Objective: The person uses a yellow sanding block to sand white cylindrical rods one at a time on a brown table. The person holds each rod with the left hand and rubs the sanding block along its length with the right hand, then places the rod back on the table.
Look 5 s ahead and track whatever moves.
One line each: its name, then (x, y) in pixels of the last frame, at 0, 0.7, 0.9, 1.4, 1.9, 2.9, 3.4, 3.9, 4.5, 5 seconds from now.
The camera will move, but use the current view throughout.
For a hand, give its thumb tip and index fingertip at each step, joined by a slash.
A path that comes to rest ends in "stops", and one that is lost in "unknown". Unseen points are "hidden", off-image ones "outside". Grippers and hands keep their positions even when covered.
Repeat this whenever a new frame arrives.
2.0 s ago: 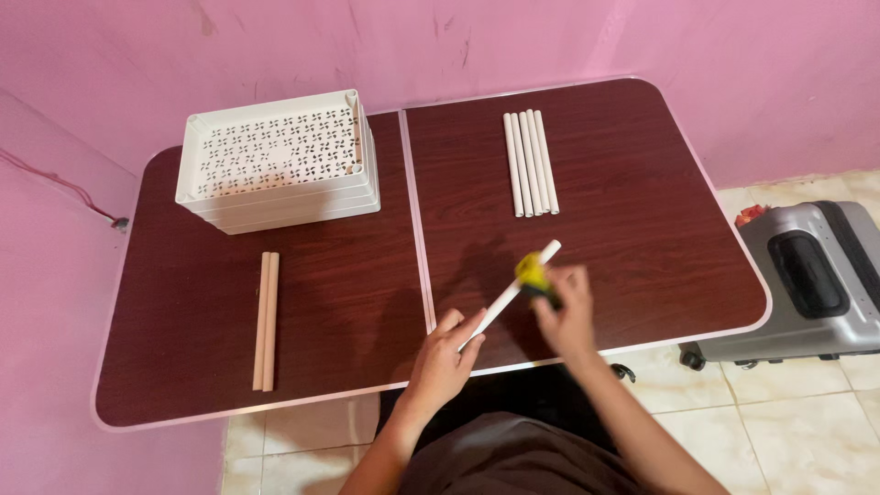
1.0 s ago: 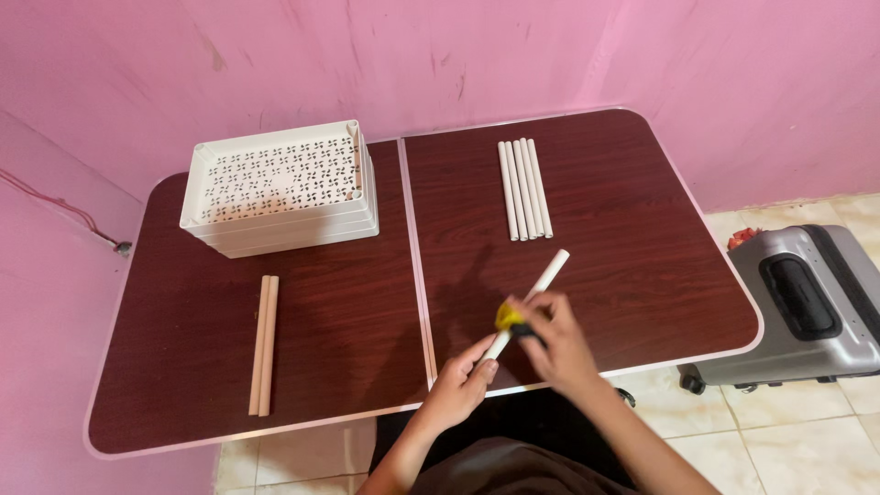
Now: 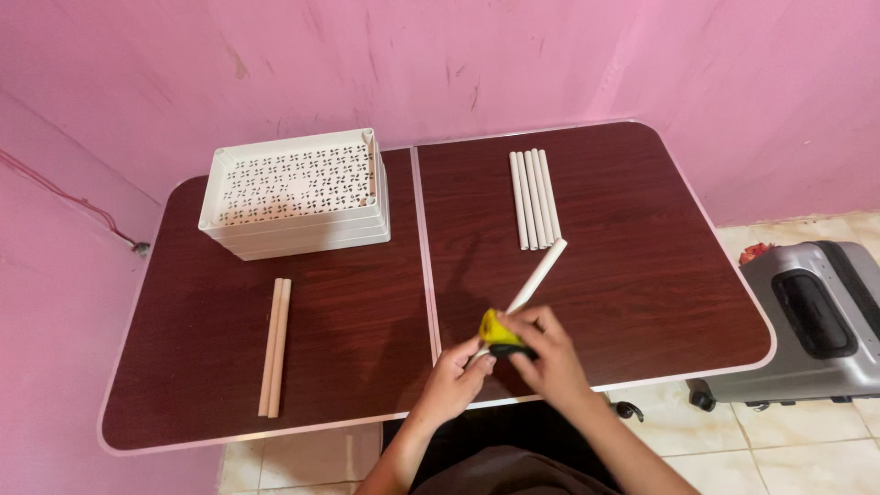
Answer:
white cylindrical rod: (517, 304) (521, 326) (518, 317) (520, 316) (520, 322) (513, 309) (513, 308) (512, 312) (494, 329) (488, 332)
yellow and black sanding block: (503, 334) (566, 270) (535, 294) (557, 276) (567, 268) (541, 281) (532, 289) (531, 293) (505, 320) (516, 299)
left hand: (493, 360)/(501, 334) (496, 378)/(501, 342) (495, 367)/(498, 331) (491, 370)/(497, 336) (494, 373)/(500, 336) (491, 365)/(493, 326) (494, 356)/(492, 320) (491, 357)/(490, 325) (486, 348)/(484, 321) (483, 348)/(474, 344)
right hand: (508, 350)/(494, 318) (566, 290)/(567, 256) (541, 318)/(539, 281) (554, 297)/(557, 263) (568, 286)/(571, 251) (546, 302)/(544, 268) (541, 310)/(538, 273) (538, 317)/(536, 277) (512, 337)/(506, 301) (523, 314)/(519, 286)

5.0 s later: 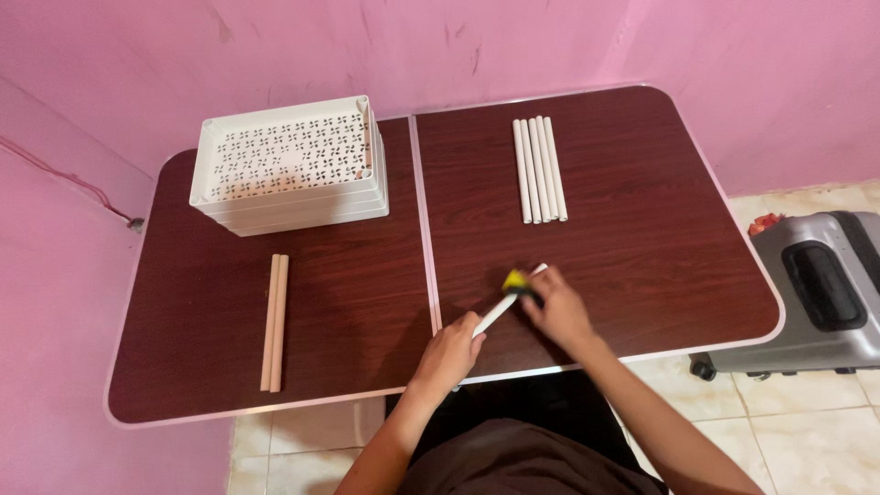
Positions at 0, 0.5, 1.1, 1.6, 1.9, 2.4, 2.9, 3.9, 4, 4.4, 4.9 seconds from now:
white cylindrical rod: (490, 319) (491, 316) (488, 315) (484, 320) (484, 319) (497, 323) (504, 322) (546, 301) (537, 315) (539, 343) (503, 316)
yellow and black sanding block: (518, 285) (499, 297) (499, 290) (484, 308) (524, 261) (539, 264) (555, 275) (543, 366) (539, 380) (547, 384) (568, 325)
left hand: (484, 335)/(475, 330) (483, 333)/(476, 327) (478, 337)/(470, 331) (479, 337)/(472, 323) (482, 334)/(469, 334) (483, 350)/(474, 343) (486, 350)/(477, 342) (522, 344)/(515, 293) (531, 356)/(533, 304) (519, 334)/(526, 322) (475, 330)/(470, 332)
right hand: (525, 300)/(521, 272) (508, 314)/(501, 286) (508, 308)/(501, 282) (495, 322)/(490, 292) (528, 272)/(527, 248) (543, 282)/(544, 255) (557, 293)/(559, 262) (554, 382)/(529, 351) (554, 397)/(523, 364) (566, 399)/(531, 368) (584, 344)/(553, 308)

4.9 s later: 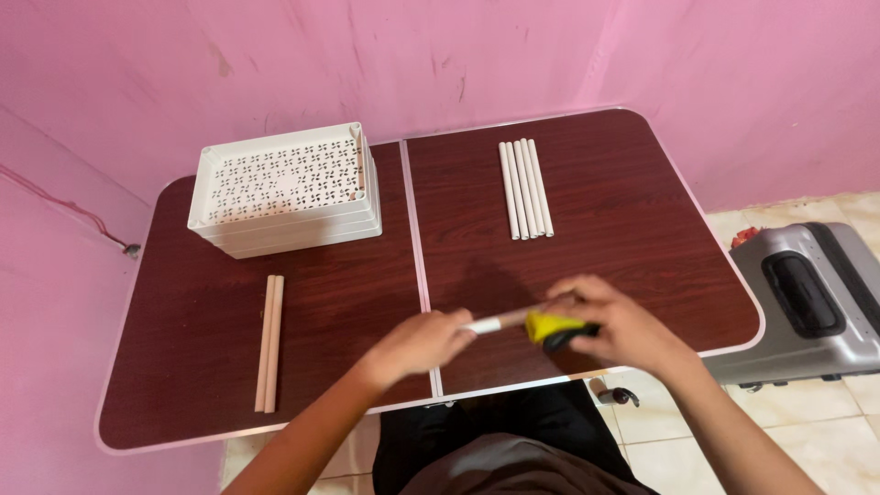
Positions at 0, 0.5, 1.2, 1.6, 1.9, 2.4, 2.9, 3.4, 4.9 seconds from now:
yellow and black sanding block: (554, 329) (493, 311) (533, 287) (509, 305) (511, 298) (528, 300) (511, 306) (538, 294) (547, 278)
left hand: (466, 338)/(461, 341) (484, 331)/(488, 346) (479, 356)/(474, 365) (483, 338)/(473, 333) (483, 334)/(473, 333) (487, 348)/(478, 348) (491, 342)/(488, 342) (491, 358)/(490, 370) (491, 368)/(494, 373)
right hand: (570, 347)/(539, 312) (506, 328)/(493, 294) (542, 303)/(537, 269) (521, 321)/(515, 284) (518, 321)/(516, 283) (530, 316)/(534, 284) (523, 329)/(517, 295) (541, 314)/(544, 282) (553, 298)/(552, 264)

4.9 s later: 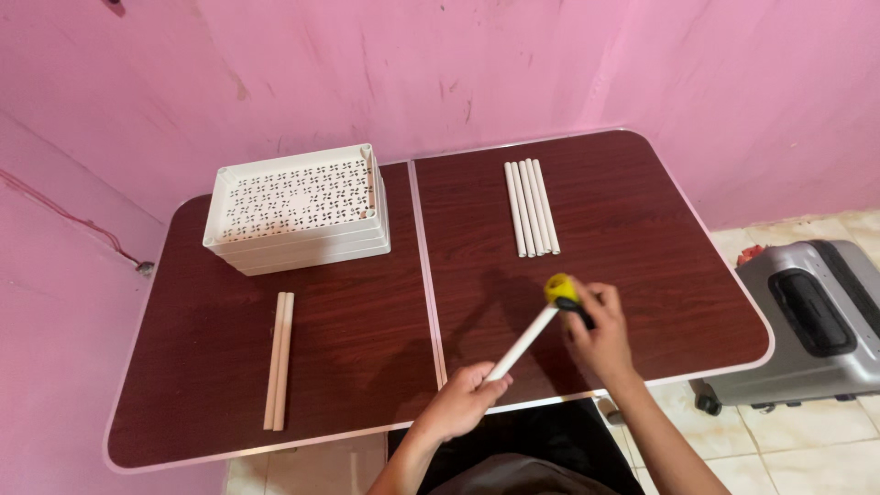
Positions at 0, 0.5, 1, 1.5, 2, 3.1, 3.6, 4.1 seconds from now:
white cylindrical rod: (524, 342) (516, 349) (519, 342) (514, 340) (520, 343) (514, 358) (512, 344) (514, 345)
yellow and black sanding block: (564, 294) (545, 312) (533, 323) (520, 331) (523, 333) (545, 314) (544, 300) (557, 295)
left hand: (507, 384)/(509, 389) (506, 380)/(510, 381) (504, 374)/(512, 377) (502, 370)/(512, 373) (509, 366)/(507, 372) (507, 378)/(510, 364) (497, 369)/(498, 348) (501, 367)/(501, 345)
right hand: (569, 315)/(569, 280) (551, 332)/(549, 298) (544, 343)/(538, 307) (530, 349)/(521, 314) (532, 352)/(527, 315) (553, 332)/(554, 304) (550, 319)/(553, 291) (563, 314)/(566, 285)

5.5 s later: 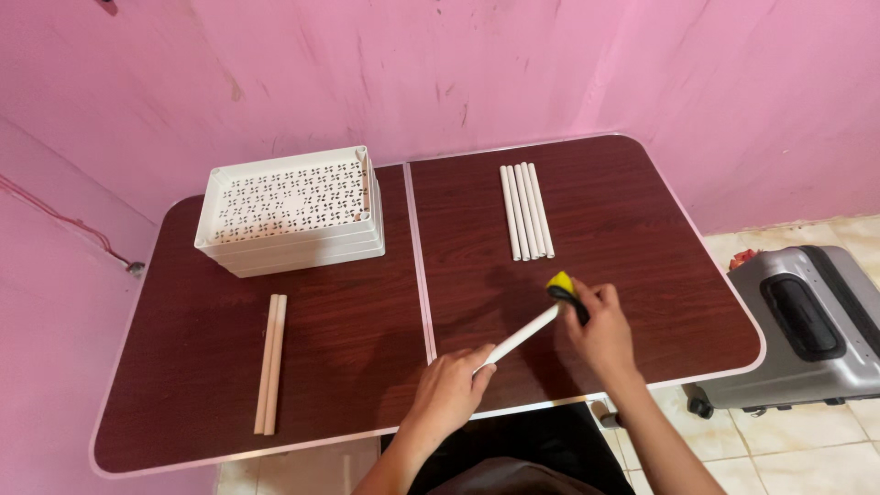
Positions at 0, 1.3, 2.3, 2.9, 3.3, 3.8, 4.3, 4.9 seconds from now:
white cylindrical rod: (512, 342) (534, 336) (534, 339) (509, 348) (508, 346) (498, 357) (494, 355) (491, 359)
yellow and black sanding block: (562, 289) (555, 318) (556, 320) (522, 326) (526, 317) (522, 328) (516, 326) (499, 338)
left hand: (492, 370)/(492, 348) (507, 364)/(526, 365) (503, 359)/(522, 371) (500, 368)/(503, 337) (501, 361)/(503, 338) (491, 368)/(495, 347) (486, 369)/(488, 348) (484, 369)/(484, 361)
right hand: (570, 303)/(576, 278) (562, 336)/(565, 306) (561, 338)/(565, 307) (532, 344)/(530, 308) (532, 336)/(535, 306) (527, 344)/(533, 316) (524, 347)/(524, 320) (510, 358)/(507, 331)

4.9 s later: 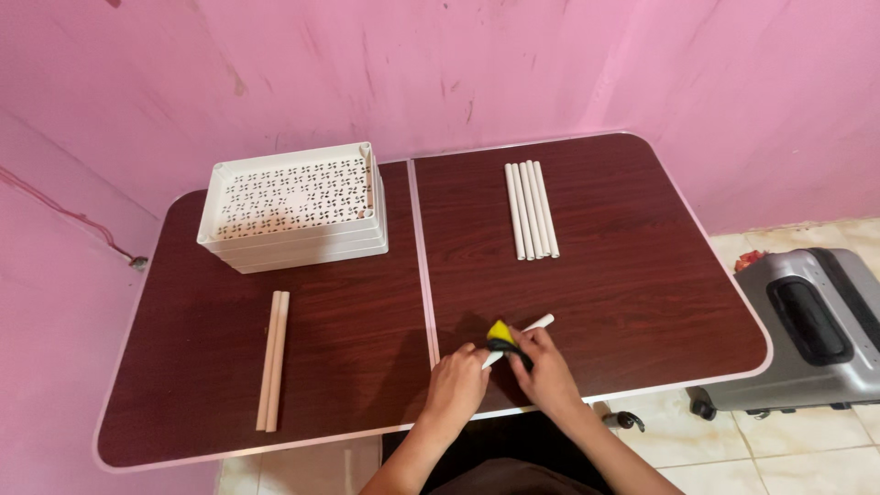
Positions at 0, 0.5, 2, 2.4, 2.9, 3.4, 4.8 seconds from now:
white cylindrical rod: (494, 357) (494, 356) (496, 354) (496, 354) (495, 354) (492, 356) (509, 336)
yellow and black sanding block: (502, 337) (508, 331) (542, 322) (538, 322) (519, 328) (532, 327) (531, 316)
right hand: (513, 357)/(510, 330) (519, 349)/(514, 323) (549, 337)/(551, 314) (545, 335)/(547, 313) (528, 343)/(527, 318) (537, 340)/(540, 319) (542, 337)/(542, 308)

